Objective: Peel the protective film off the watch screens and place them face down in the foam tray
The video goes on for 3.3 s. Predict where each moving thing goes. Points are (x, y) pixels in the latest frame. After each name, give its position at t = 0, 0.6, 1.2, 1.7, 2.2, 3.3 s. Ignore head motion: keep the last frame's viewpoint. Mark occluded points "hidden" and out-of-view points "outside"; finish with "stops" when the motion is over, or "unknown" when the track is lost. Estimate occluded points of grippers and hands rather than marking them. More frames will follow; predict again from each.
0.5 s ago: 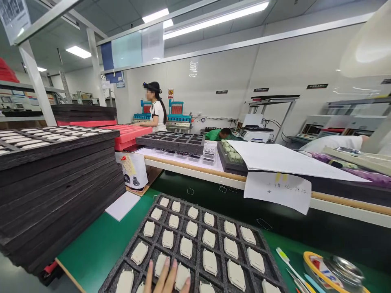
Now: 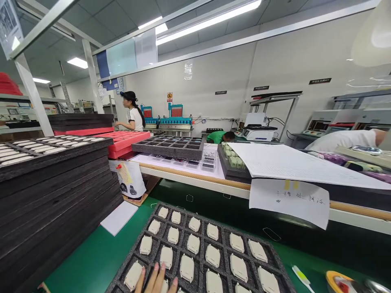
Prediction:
black foam tray of white watch cases: hidden outside outside outside outside (199, 288)

